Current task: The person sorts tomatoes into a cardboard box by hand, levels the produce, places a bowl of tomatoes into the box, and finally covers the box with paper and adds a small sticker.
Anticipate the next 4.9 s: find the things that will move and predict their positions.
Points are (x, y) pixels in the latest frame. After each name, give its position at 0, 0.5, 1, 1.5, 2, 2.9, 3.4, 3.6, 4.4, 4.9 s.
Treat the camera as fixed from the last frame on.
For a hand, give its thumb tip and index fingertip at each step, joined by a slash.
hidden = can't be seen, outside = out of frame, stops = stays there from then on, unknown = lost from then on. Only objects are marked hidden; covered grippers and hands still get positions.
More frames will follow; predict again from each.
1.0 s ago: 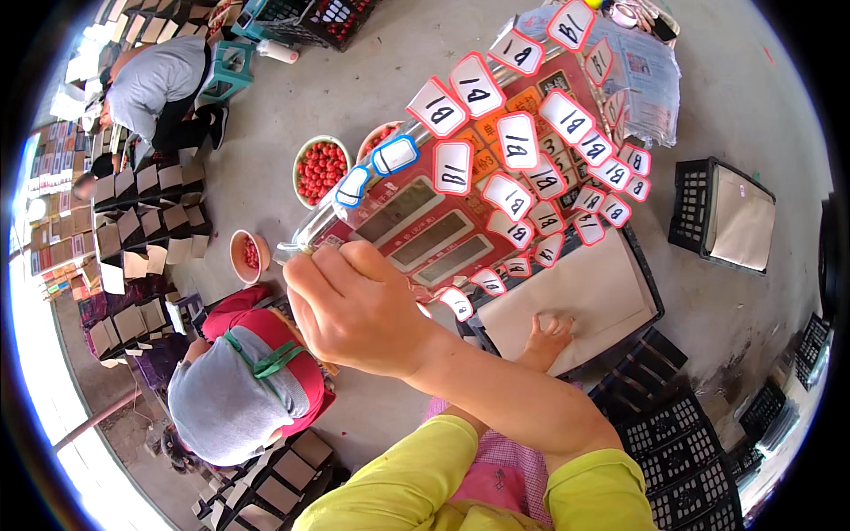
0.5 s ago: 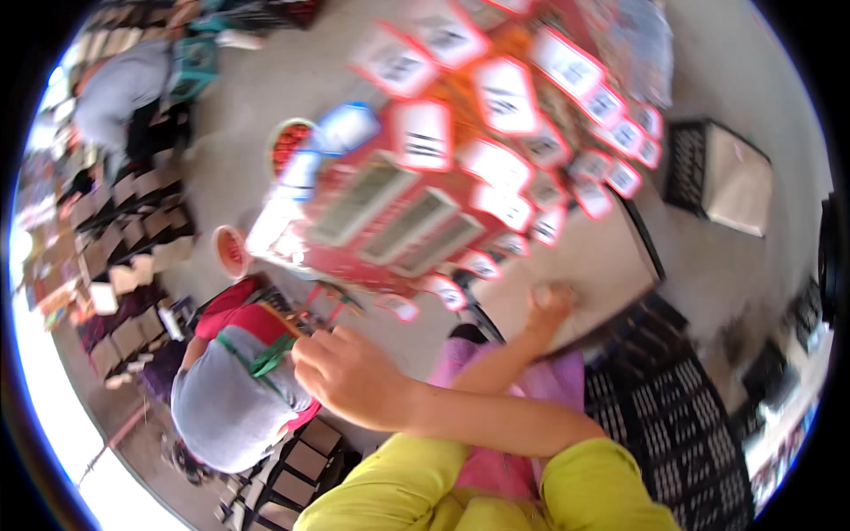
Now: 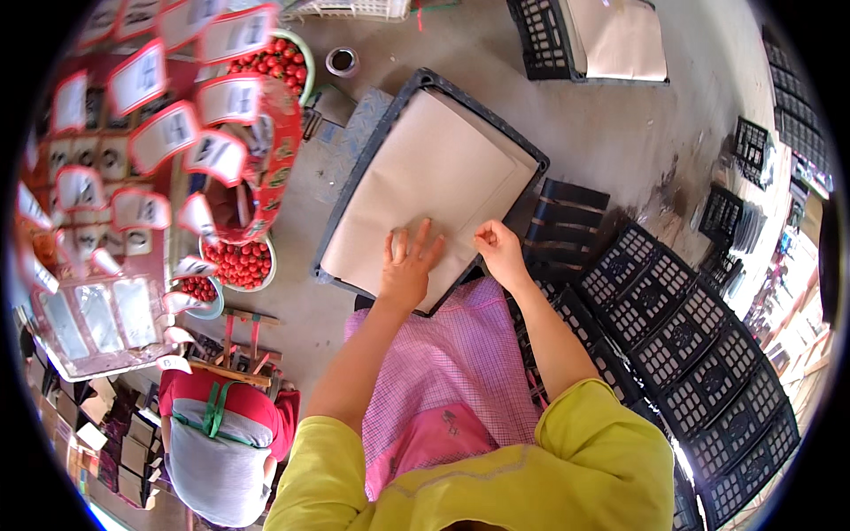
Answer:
small white sticker with red border: (228, 100) (228, 100) (228, 100) (228, 100) (228, 100) (418, 132) (484, 197) (486, 195) (493, 197) (493, 197)
strip of clear tape: (386, 271) (464, 243) (457, 236) (466, 227) hidden hidden (459, 221) (459, 221) hidden hidden
left hand: (420, 269)/(443, 239) (425, 274)/(438, 242) (439, 270)/(450, 229) (430, 270)/(451, 235) (439, 270)/(451, 231) (430, 269)/(450, 238) (418, 274)/(442, 240) (419, 273)/(443, 239) (430, 350)/(428, 319) (421, 416)/(402, 395)
right hand: (475, 240)/(479, 237) (469, 237)/(479, 231) (465, 227)/(475, 218) (472, 219)/(492, 203) (490, 212)/(479, 211) (439, 147)/(447, 144) (486, 194)/(490, 205) (484, 196)/(499, 206) (508, 288)/(514, 279) (553, 363)/(551, 333)

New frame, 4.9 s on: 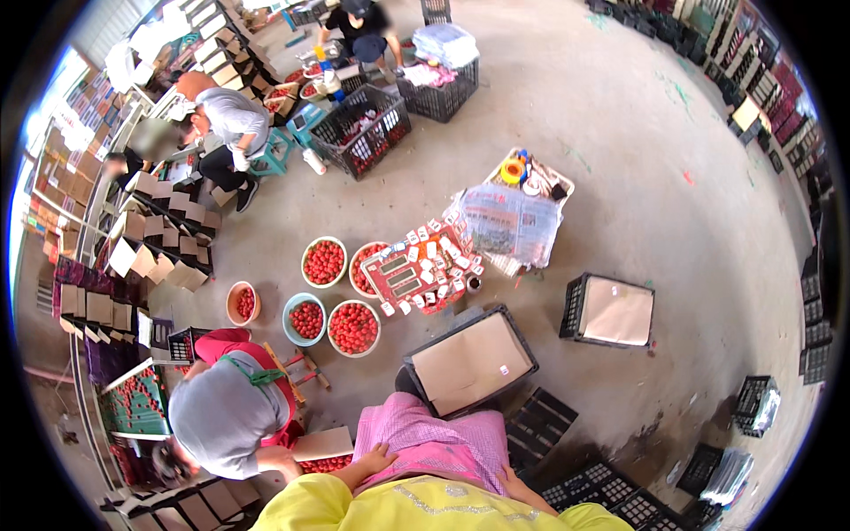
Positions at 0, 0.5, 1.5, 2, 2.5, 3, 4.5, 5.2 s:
left hand: (399, 456)/(392, 447) (374, 466)/(369, 467) (396, 355)/(400, 338) (345, 397)/(348, 392) (448, 428)/(443, 422) (466, 342)/(444, 320) (577, 454)/(569, 460) (513, 415)/(504, 416)
right hand: (496, 475)/(502, 466) (509, 475)/(507, 480) (466, 490)/(467, 491) (485, 485)/(485, 486) (575, 459)/(573, 462) (618, 451)/(615, 453) (665, 367)/(664, 367) (561, 353)/(562, 352)

